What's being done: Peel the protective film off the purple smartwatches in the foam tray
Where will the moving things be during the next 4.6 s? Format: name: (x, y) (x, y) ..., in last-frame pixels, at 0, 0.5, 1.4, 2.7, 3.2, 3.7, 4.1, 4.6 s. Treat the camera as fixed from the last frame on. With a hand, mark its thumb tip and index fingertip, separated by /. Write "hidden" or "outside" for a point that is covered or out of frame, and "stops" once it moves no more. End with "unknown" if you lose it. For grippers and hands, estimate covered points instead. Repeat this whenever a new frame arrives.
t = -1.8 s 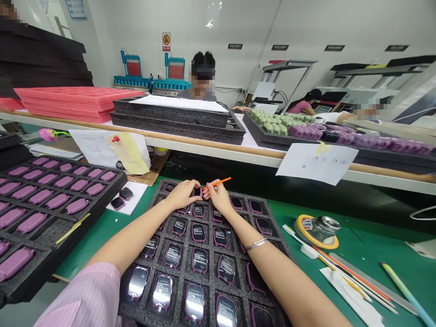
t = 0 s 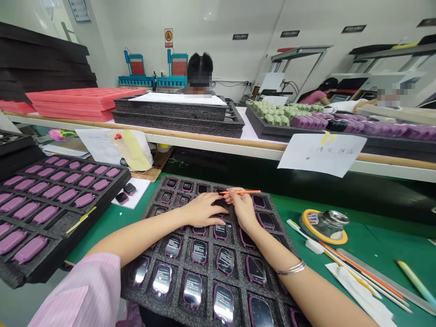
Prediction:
orange stick tool: (240, 193) (242, 196) (240, 195) (247, 217) (248, 219) (238, 214) (224, 213) (222, 215)
left hand: (222, 224)/(227, 215) (222, 215)/(223, 210) (222, 216)/(220, 200) (223, 239)/(222, 222) (226, 243)/(222, 220) (208, 243)/(206, 226) (201, 239)/(203, 230) (200, 236)/(199, 221)
right hand: (227, 187)/(225, 185) (227, 192)/(224, 189) (224, 193)/(223, 193) (233, 213)/(234, 220) (231, 217)/(232, 223) (216, 215)/(216, 216) (209, 212)/(211, 215) (208, 212)/(212, 219)

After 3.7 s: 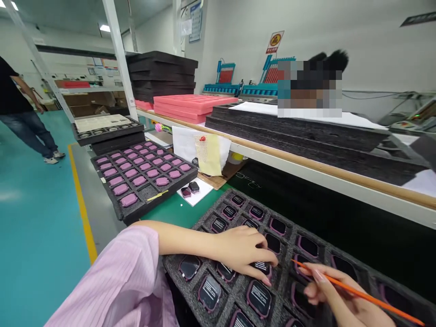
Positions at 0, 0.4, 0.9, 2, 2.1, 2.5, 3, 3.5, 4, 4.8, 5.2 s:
orange stick tool: (354, 291) (319, 270) (314, 271) (325, 300) (323, 303) (312, 308) (332, 315) outside outside outside outside
purple smartwatch: (262, 266) (262, 262) (258, 257) (265, 259) stops
purple smartwatch: (259, 297) (259, 297) (259, 297) (252, 281) (251, 279) (250, 281) (251, 282) hidden hidden (255, 289) (255, 289)
purple smartwatch: outside outside outside outside outside outside outside (291, 325) (289, 322) outside outside
purple smartwatch: (240, 324) (240, 324) (240, 324) (240, 324) (240, 324) (240, 324) (240, 324) (240, 324) (240, 324) (237, 316) (235, 312)
left hand: (271, 288)/(273, 266) (264, 277)/(269, 268) (264, 273)/(266, 254) (251, 300)/(261, 290) (253, 300)/(259, 289) (255, 303)/(262, 283) (260, 311)/(265, 283) outside outside/(302, 321) outside outside
right hand: (308, 266)/(298, 266) (295, 255)/(289, 259) (291, 254)/(290, 265) (298, 279)/(294, 287) (295, 281)/(293, 291) (283, 287)/(282, 296) (303, 290)/(300, 295) (354, 318)/(340, 314) (336, 324)/outside (328, 326)/outside outside

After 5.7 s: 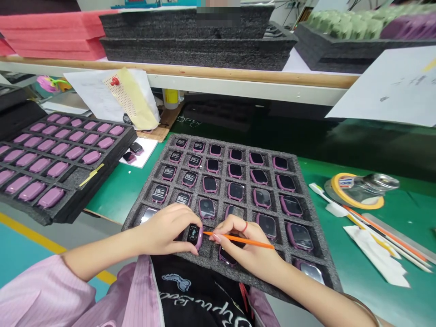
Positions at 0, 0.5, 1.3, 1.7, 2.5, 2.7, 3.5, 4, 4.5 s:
orange stick tool: (238, 240) (242, 237) (283, 255) (285, 257) (251, 172) (225, 135) (215, 137) stops
left hand: (199, 257)/(202, 229) (207, 261)/(206, 230) (236, 263)/(236, 252) (239, 272)/(236, 244) (202, 158)/(203, 153) (203, 151)/(202, 147) (197, 146)/(197, 138) (199, 154)/(195, 142) (190, 155)/(186, 150)
right hand: (215, 235)/(220, 240) (220, 231)/(224, 237) (251, 241)/(254, 252) (251, 242)/(257, 254) (226, 168)/(227, 170) (207, 134)/(206, 136) (199, 135)/(199, 135) (199, 138)/(200, 143) (196, 141)/(202, 143)

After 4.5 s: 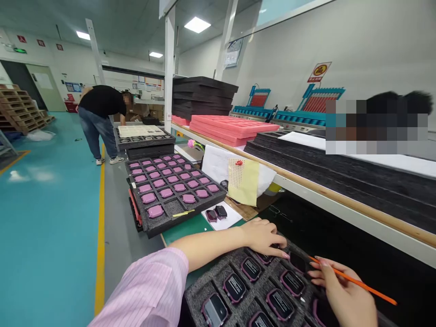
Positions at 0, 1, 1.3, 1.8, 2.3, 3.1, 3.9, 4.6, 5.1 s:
orange stick tool: (353, 280) (312, 247) (308, 245) (306, 245) (313, 246) (305, 259) (296, 259) (348, 294) (359, 307)
purple smartwatch: (292, 282) (292, 282) (292, 282) (292, 282) (292, 282) (292, 282) (292, 278) (292, 274) (288, 273)
left hand: (291, 261)/(282, 248) (282, 240)/(279, 233) (281, 239)/(281, 225) (280, 234)/(280, 225) (283, 242)/(282, 230) (271, 257)/(272, 251) (266, 254)/(266, 237) (303, 291)/(307, 281) (300, 298)/(299, 282)
right hand: (314, 256)/(318, 261) (296, 232)/(293, 228) (292, 231)/(289, 227) (291, 232)/(287, 229) (297, 231)/(294, 228) (287, 244)/(282, 240) (281, 247)/(277, 244) (325, 271)/(319, 267) (331, 280)/(324, 280)

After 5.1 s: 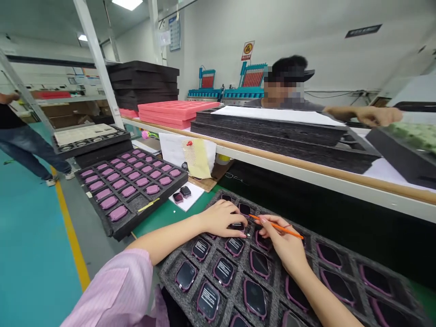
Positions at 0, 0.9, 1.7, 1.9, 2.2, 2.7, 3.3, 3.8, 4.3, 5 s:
orange stick tool: (277, 227) (267, 224) (255, 223) (237, 219) (239, 223) (235, 224) (269, 230) (265, 241) (263, 242) (258, 238)
purple smartwatch: (238, 223) (237, 219) hidden hidden hidden hidden hidden (248, 221) stops
purple smartwatch: hidden hidden (214, 229) (212, 228) (208, 224) (208, 222) hidden hidden hidden (224, 223)
purple smartwatch: (234, 244) (234, 244) (234, 244) (234, 244) (234, 244) (234, 244) (232, 243) (227, 238) (226, 237) (234, 240)
left hand: (246, 238)/(246, 226) (241, 230)/(241, 215) (222, 238)/(221, 232) (217, 238)/(219, 231) (214, 235)/(214, 227) (213, 234)/(212, 218) (235, 254)/(239, 246) (234, 253)/(233, 240) (233, 254)/(233, 232) (208, 262)/(207, 250)
right hand: (259, 216)/(259, 218) (253, 215)/(250, 217) (240, 215)/(237, 215) (225, 213)/(222, 214) (226, 215)/(223, 217) (222, 218)/(221, 221) (252, 222)/(249, 222) (251, 233)/(250, 237) (248, 235)/(249, 239) (240, 228)/(241, 235)

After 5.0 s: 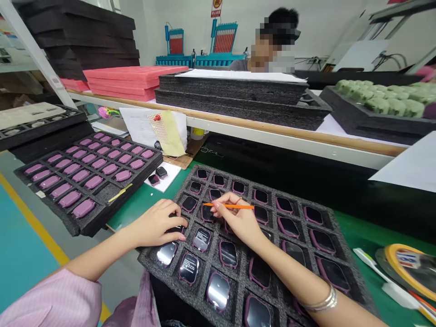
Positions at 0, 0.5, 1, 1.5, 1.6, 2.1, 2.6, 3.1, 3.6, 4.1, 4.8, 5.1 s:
orange stick tool: (229, 206) (204, 215) (203, 219) (229, 212) (230, 217) (230, 232) (230, 234) (232, 225) (234, 216) (211, 222) (207, 235) (207, 236)
black foam tray of smartwatches: (242, 245) (242, 245) (242, 245) (242, 245) (242, 245) (242, 245) (242, 245) (247, 245) (258, 234) (249, 229) stops
purple smartwatch: (176, 227) (173, 225) (173, 224) hidden hidden hidden hidden (186, 210) stops
purple smartwatch: (166, 253) (166, 253) (166, 253) (166, 253) (166, 253) (166, 253) (166, 253) (166, 253) (166, 253) (174, 235) stops
left hand: (186, 239)/(185, 227) (179, 234)/(182, 228) (179, 235)/(179, 218) (202, 257)/(204, 240) (208, 262)/(209, 241) (201, 251)/(204, 239) (200, 251)/(200, 229) (214, 320)/(201, 287) (190, 245)/(187, 234) (181, 251)/(185, 238) (182, 250)/(179, 226) (183, 250)/(178, 228)
right hand: (212, 201)/(214, 206) (190, 214)/(194, 217) (189, 220)/(191, 222) (211, 210)/(213, 213) (215, 215)/(217, 218) (213, 229)/(216, 235) (213, 231)/(217, 239) (215, 219)/(219, 225) (217, 209)/(216, 212) (195, 219)/(195, 220) (193, 233)/(197, 236) (193, 234)/(196, 239)

